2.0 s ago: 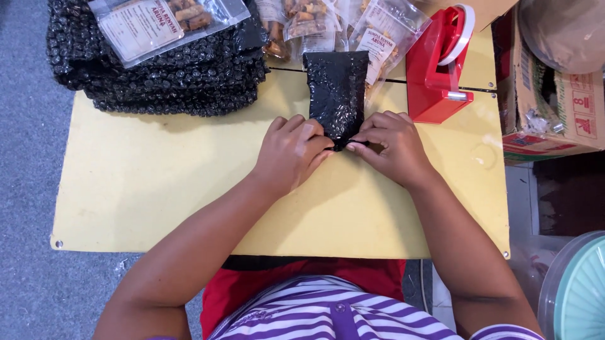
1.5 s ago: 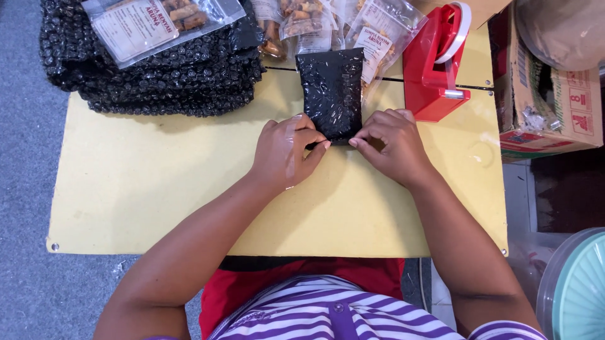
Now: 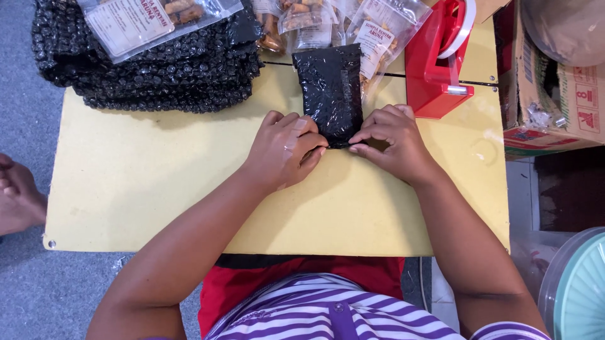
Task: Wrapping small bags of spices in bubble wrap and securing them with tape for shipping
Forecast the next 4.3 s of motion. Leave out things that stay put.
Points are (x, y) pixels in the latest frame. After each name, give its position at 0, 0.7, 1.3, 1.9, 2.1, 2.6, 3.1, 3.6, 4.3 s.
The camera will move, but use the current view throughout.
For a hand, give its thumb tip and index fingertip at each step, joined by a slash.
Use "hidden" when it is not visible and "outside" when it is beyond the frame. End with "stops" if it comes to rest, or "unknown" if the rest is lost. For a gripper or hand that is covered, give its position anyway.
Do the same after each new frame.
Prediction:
strip of clear tape: (288, 151) (289, 154) (285, 147) (283, 145) (283, 144) (286, 148) (284, 145) (297, 142) (288, 144)
left hand: (324, 149)/(319, 146) (325, 151)/(317, 144) (319, 146)/(312, 144) (317, 150)/(311, 144) (316, 147)/(309, 142) (317, 139)/(310, 138) (316, 142)/(308, 140) (325, 147)/(313, 140) (326, 139)/(313, 129)
right hand: (349, 148)/(354, 142) (355, 145)/(359, 140) (366, 143)/(369, 131) (359, 145)/(361, 141) (358, 144)/(363, 141) (364, 138)/(367, 140) (350, 141)/(355, 136) (352, 141)/(355, 136) (358, 139)/(361, 138)

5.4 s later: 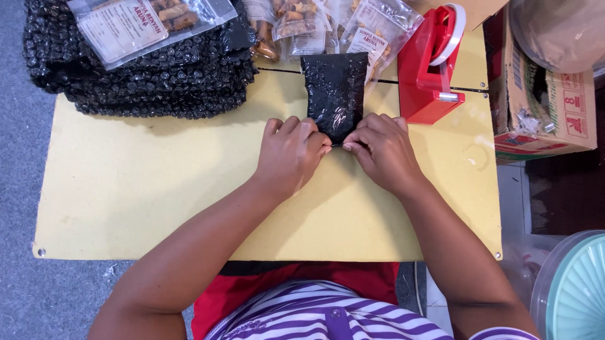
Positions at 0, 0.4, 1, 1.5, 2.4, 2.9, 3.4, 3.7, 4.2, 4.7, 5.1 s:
black plastic-wrapped packet: (335, 98) (333, 96) (333, 96) (337, 85) (341, 86) (342, 85) (343, 70) (339, 71) (340, 83) stops
strip of clear tape: (302, 151) (287, 150) (287, 143) (281, 150) (282, 141) (296, 147) (296, 142) stops
left hand: (328, 146)/(321, 143) (326, 144)/(313, 128) (322, 141)/(303, 111) (335, 137)/(323, 141) (329, 126)/(323, 130) (335, 132)/(321, 130) (327, 130)/(315, 123) (327, 130)/(316, 126) (325, 128)/(316, 119) (327, 128)/(308, 131) (316, 129)/(308, 131)
right hand: (344, 145)/(350, 144) (350, 139)/(353, 141) (348, 137)/(368, 99) (363, 123)/(379, 102) (361, 121)/(371, 104) (341, 126)/(339, 120) (311, 101)/(310, 100) (302, 107)/(303, 109) (306, 94)/(307, 95) (326, 81)/(316, 82) (295, 115)/(297, 100)

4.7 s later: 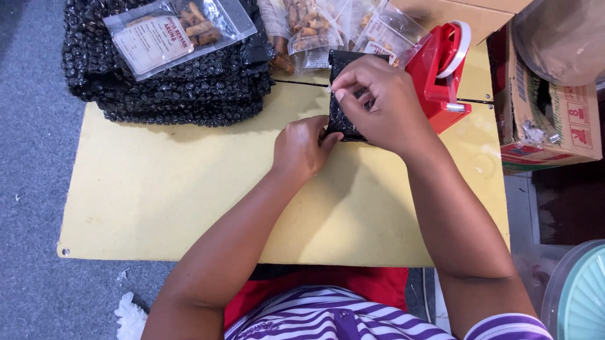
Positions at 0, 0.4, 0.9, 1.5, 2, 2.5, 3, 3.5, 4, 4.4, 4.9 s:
strip of clear tape: (305, 147) (308, 148) (313, 148) (308, 135) (350, 119) (354, 95) (352, 120) (362, 132) (364, 118) (357, 113) (352, 119)
left hand: (339, 135)/(321, 138) (330, 136)/(321, 138) (337, 136)/(323, 139) (338, 133)/(327, 123) (340, 133)/(345, 123) (336, 125)/(336, 117) stops
right hand: (343, 91)/(333, 91) (313, 122)/(314, 108) (304, 112)/(310, 117) (312, 105)/(310, 110) (397, 79)/(396, 95) (400, 97)/(395, 104) (392, 111)/(386, 118) (389, 111)/(388, 118) (380, 105)/(387, 103) (388, 93)/(395, 95) (379, 99)/(384, 98)

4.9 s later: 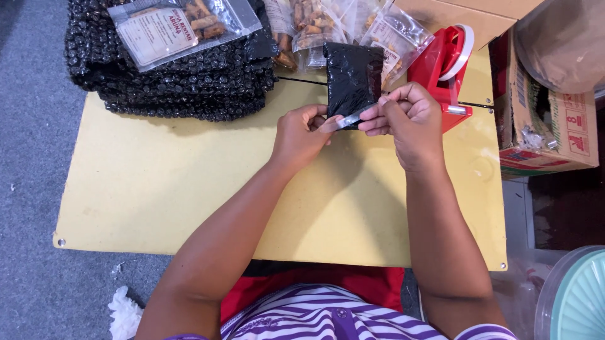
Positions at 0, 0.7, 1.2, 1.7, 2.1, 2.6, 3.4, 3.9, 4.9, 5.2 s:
black plastic-wrapped packet: (354, 87) (354, 86) (353, 86) (345, 76) (351, 71) (354, 72) (350, 73) (354, 72) (349, 70) (349, 70)
strip of clear tape: (354, 118) (348, 115) (359, 112) (366, 110) (379, 101) (366, 105) (362, 112) stops
left hand: (337, 123)/(334, 113) (337, 123)/(335, 114) (338, 120)/(335, 113) (337, 107)/(335, 104) (343, 104)/(340, 104) (343, 102)/(341, 106) (344, 103)/(340, 106) (345, 102)/(342, 105) stops
right hand: (381, 98)/(387, 98) (345, 114)/(364, 111) (358, 110)/(382, 96) (370, 101)/(401, 88) (406, 89)/(437, 80) (366, 102)/(394, 93) (364, 106)/(393, 96) (365, 104)/(391, 99) (359, 107)/(386, 97) (360, 106)/(387, 96)

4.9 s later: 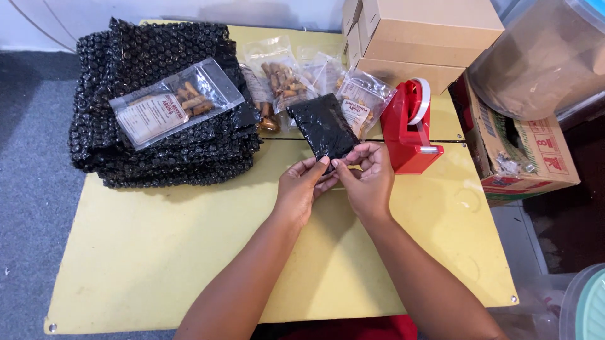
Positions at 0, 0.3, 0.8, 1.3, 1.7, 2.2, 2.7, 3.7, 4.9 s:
right hand: (338, 161)/(361, 150) (339, 160)/(362, 149) (340, 160)/(360, 149) (342, 157)/(359, 147) (341, 158)/(358, 147) (340, 159)/(355, 148) (342, 158)/(357, 149) (333, 164)/(353, 149) (379, 147)/(384, 147)

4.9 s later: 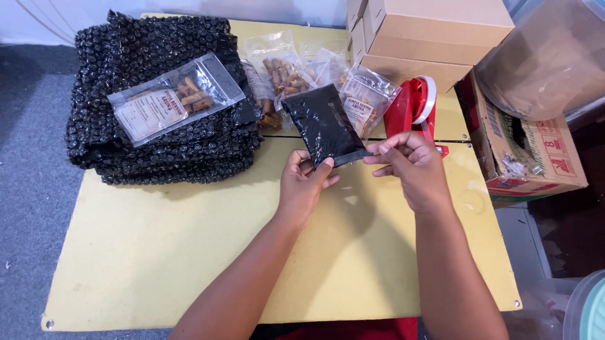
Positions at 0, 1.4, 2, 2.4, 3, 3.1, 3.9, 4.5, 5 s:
black plastic-wrapped packet: (323, 126) (319, 114) (322, 115) (325, 115) (320, 113) (320, 113) (323, 120) (312, 126) (310, 122)
left hand: (330, 160)/(318, 157) (324, 157)/(310, 154) (327, 160)/(313, 156) (330, 161)/(316, 157) (323, 159)/(310, 155) (325, 159)/(311, 155) (333, 161)/(318, 153) (333, 165)/(311, 140) (329, 164)/(306, 137)
right hand: (382, 146)/(388, 146) (378, 144)/(384, 145) (379, 141)/(384, 142) (381, 143)/(385, 142) (390, 139)/(370, 129) (369, 152)/(362, 136) (364, 144)/(360, 150) (375, 143)/(370, 141) (395, 139)/(398, 132)

